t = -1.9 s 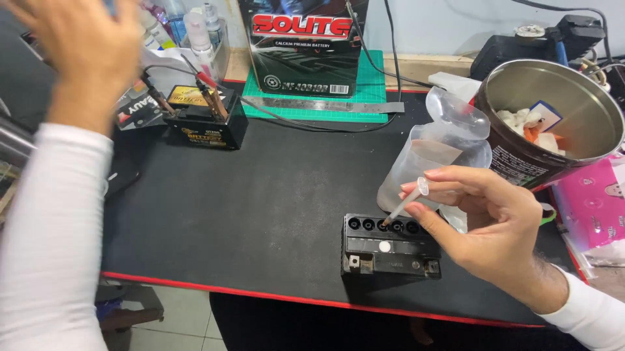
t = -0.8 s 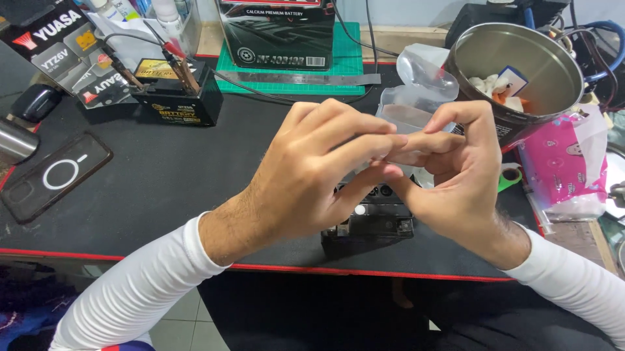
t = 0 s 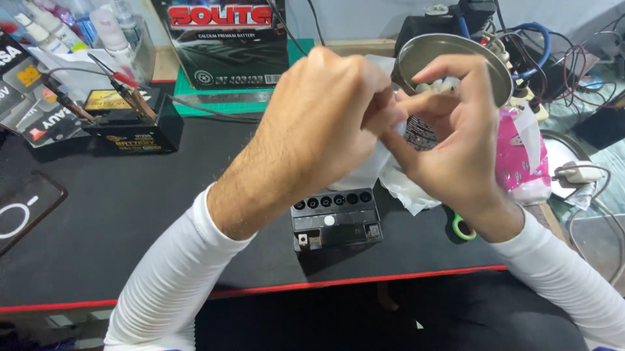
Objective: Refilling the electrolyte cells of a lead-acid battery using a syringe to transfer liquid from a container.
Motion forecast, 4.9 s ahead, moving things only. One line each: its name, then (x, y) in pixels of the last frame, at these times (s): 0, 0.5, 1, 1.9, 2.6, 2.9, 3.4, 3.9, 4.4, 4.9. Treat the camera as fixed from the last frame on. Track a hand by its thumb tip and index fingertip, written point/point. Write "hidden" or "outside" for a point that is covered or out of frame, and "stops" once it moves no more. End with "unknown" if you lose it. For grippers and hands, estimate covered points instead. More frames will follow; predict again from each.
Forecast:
left hand: (403, 110)/(371, 118) (374, 126)/(355, 140) (363, 127)/(345, 140) (364, 120)/(353, 130) (383, 97)/(369, 107) (390, 97)/(371, 107) (388, 107)/(368, 112) (398, 97)/(376, 102) (397, 94)/(379, 103) (401, 101)/(383, 101)
right hand: (377, 119)/(409, 88) (367, 137)/(372, 128) (361, 138)/(366, 138) (364, 141)/(369, 143) (367, 142)/(369, 144) (368, 142)/(369, 143) (368, 142)/(371, 144) (368, 137)/(373, 140) (373, 141)/(376, 142) (375, 139)/(378, 143)

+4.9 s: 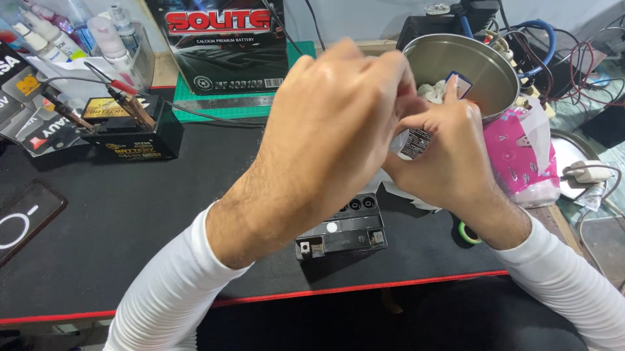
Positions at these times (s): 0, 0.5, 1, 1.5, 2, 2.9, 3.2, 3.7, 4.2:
left hand: (405, 103)/(387, 104) (376, 111)/(373, 107) (370, 125)/(373, 108) (364, 121)/(373, 111) (375, 122)/(386, 113) (404, 114)/(396, 117) (428, 123)/(415, 106) (465, 93)/(450, 33) (341, 83)/(329, 70)
right hand: (379, 142)/(381, 145) (375, 146)/(380, 148) (371, 145)/(373, 140) (371, 149)/(374, 146) (371, 155)/(374, 147) (380, 149)/(384, 151) (386, 141)/(381, 144) (381, 136)/(404, 146) (402, 108)/(443, 48)

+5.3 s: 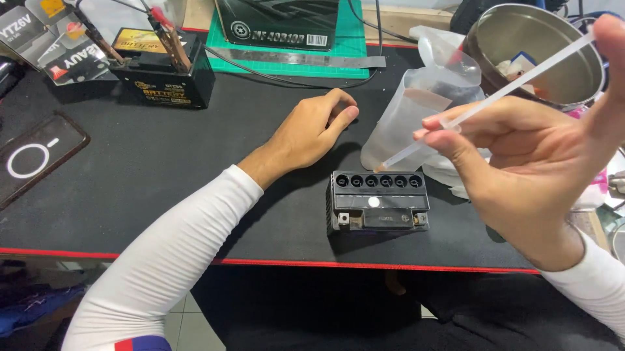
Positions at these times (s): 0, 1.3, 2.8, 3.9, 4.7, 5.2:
clear plastic syringe: (459, 120) (403, 134) (391, 139) (378, 153) (514, 94) hidden
left hand: (352, 109)/(352, 113) (366, 168)/(363, 170) (365, 171)/(364, 171) (365, 171)/(360, 172) (401, 122)/(408, 96) (492, 102)/(479, 94)
right hand: (432, 121)/(585, 54) (379, 155)/(472, 63) (385, 148)/(429, 101) (384, 140)/(396, 138) (500, 89)/(557, 69) (474, 103)/(480, 106)

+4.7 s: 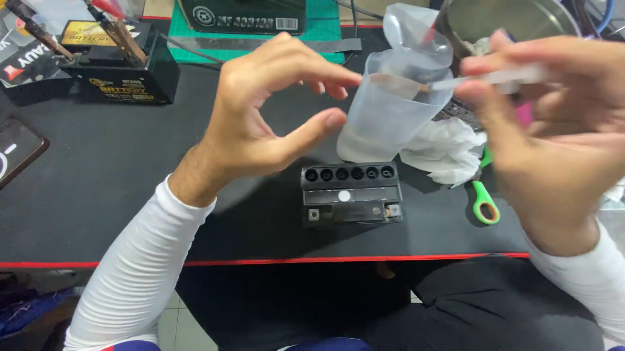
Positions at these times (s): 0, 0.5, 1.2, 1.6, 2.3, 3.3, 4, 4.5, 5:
left hand: (355, 116)/(360, 87) (455, 89)/(439, 81) (402, 98)/(393, 98) (398, 102)/(395, 101) (391, 91)/(382, 92) (403, 98)/(420, 103) (405, 99)/(414, 112) (411, 101)/(420, 112) (425, 90)/(416, 100)
right hand: (465, 73)/(521, 50) (439, 89)/(446, 93) (407, 100)/(422, 102) (406, 105)/(419, 108) (410, 110)/(425, 118) (402, 110)/(422, 120) (399, 108)/(424, 124) (406, 112)/(440, 130) (409, 112)/(437, 125)

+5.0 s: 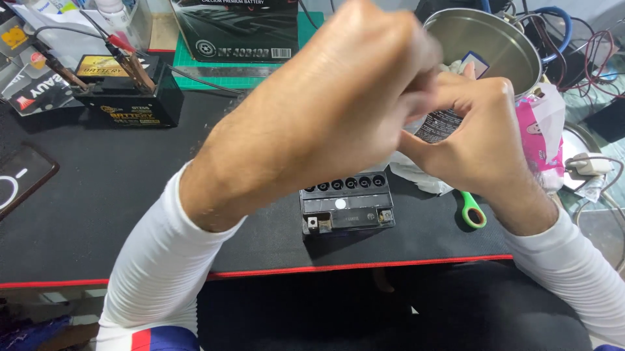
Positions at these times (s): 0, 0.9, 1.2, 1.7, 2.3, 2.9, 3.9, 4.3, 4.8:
left hand: (401, 105)/(393, 113) (397, 93)/(387, 109) (383, 109)/(382, 123) (393, 111)/(391, 122) (394, 100)/(397, 109) (402, 96)/(403, 113) (410, 82)/(411, 82) (388, 82)/(399, 88) (391, 82)/(408, 94)
right hand: (392, 125)/(416, 136) (390, 123)/(412, 133) (387, 121)/(413, 133) (389, 120)/(412, 130) (384, 117)/(400, 131) (379, 118)/(393, 130) (371, 116)/(386, 120) (372, 115)/(383, 119) (375, 116)/(390, 120)

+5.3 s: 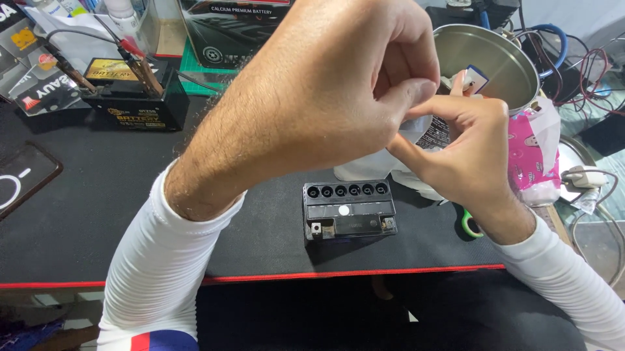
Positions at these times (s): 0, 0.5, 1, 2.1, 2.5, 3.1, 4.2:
clear plastic syringe: hidden hidden hidden hidden hidden (474, 68) (363, 125)
left hand: (414, 90)/(422, 101) (423, 100)/(428, 105) (388, 106)/(397, 75) (404, 68)/(420, 62) (468, 85)/(456, 50) (311, 105)/(317, 111) (331, 168)/(328, 164)
right hand: (379, 124)/(396, 128) (388, 122)/(422, 134) (398, 126)/(432, 149) (391, 125)/(412, 110) (407, 113)/(420, 93) (484, 53)/(526, 29) (353, 130)/(433, 48)

